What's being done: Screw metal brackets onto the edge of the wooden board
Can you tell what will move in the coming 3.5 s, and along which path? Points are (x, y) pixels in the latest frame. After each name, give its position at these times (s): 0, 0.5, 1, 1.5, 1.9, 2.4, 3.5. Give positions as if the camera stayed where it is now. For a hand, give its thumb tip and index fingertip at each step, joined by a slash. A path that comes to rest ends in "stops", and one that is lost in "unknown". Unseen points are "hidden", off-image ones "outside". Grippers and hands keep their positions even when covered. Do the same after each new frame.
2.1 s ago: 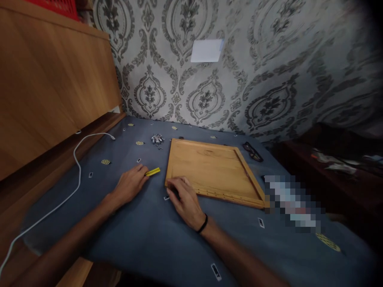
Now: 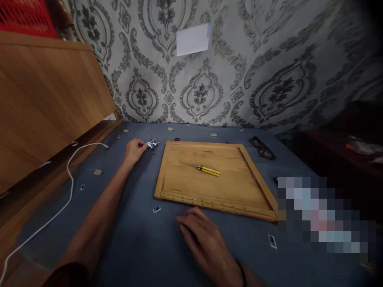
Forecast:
T-shaped metal bracket: hidden hidden hidden hidden hidden (141, 149) (180, 214)
left hand: (148, 143)/(145, 140) (144, 138)/(143, 137) (141, 131)/(144, 131) (150, 141)/(148, 145) (142, 141)/(141, 138) (136, 152)/(135, 148) (151, 157)/(152, 153)
right hand: (183, 224)/(174, 224) (183, 226)/(173, 227) (184, 225)/(173, 224) (187, 218)/(179, 217) (184, 220)/(177, 220) (184, 220)/(177, 220) (185, 218)/(184, 221)

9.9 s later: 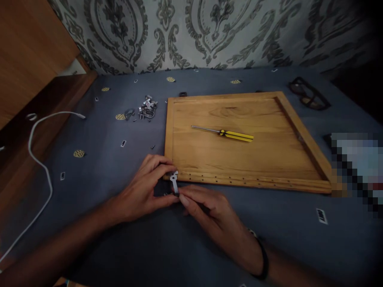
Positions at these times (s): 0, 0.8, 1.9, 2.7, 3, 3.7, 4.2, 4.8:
right hand: (179, 196)/(174, 210) (186, 196)/(176, 184) (187, 196)/(178, 183) stops

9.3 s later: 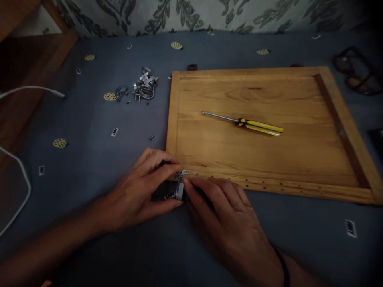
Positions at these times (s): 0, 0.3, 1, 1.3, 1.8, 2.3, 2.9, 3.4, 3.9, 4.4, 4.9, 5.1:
small screw: (151, 137) (151, 137) (151, 137) (151, 137) (151, 137) (151, 137) (151, 137) (165, 153) (183, 173) stops
left hand: (179, 194)/(185, 172) (177, 194)/(185, 172) (177, 194)/(185, 173) (178, 196)/(185, 173) (179, 195)/(184, 171) (178, 198)/(184, 170) (139, 139)/(143, 137) (148, 138)/(148, 142) (184, 169)/(178, 174) stops

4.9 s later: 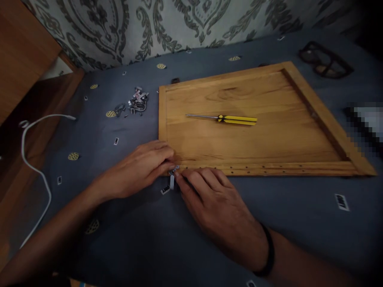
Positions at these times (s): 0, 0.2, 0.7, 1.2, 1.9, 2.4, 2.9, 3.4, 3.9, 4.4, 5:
yellow-handled screwdriver: (221, 119) (221, 119) (221, 119) (221, 119) (221, 119) (221, 119) (221, 119) (221, 119) (232, 111) (211, 122) (169, 142)
left hand: (174, 162)/(171, 170) (175, 162)/(170, 170) (176, 163)/(167, 168) (171, 192)/(177, 164) (172, 190)/(172, 166) (172, 189)/(172, 166) (173, 189)/(173, 169) (173, 190)/(174, 171) (172, 190)/(172, 172) stops
right hand: (184, 188)/(174, 175) (184, 188)/(174, 176) (182, 189)/(174, 176) (181, 188)/(174, 176) (185, 188)/(174, 175) (185, 188)/(175, 175) (182, 190)/(173, 175) (231, 135)/(225, 118) (239, 117)/(243, 110) unknown

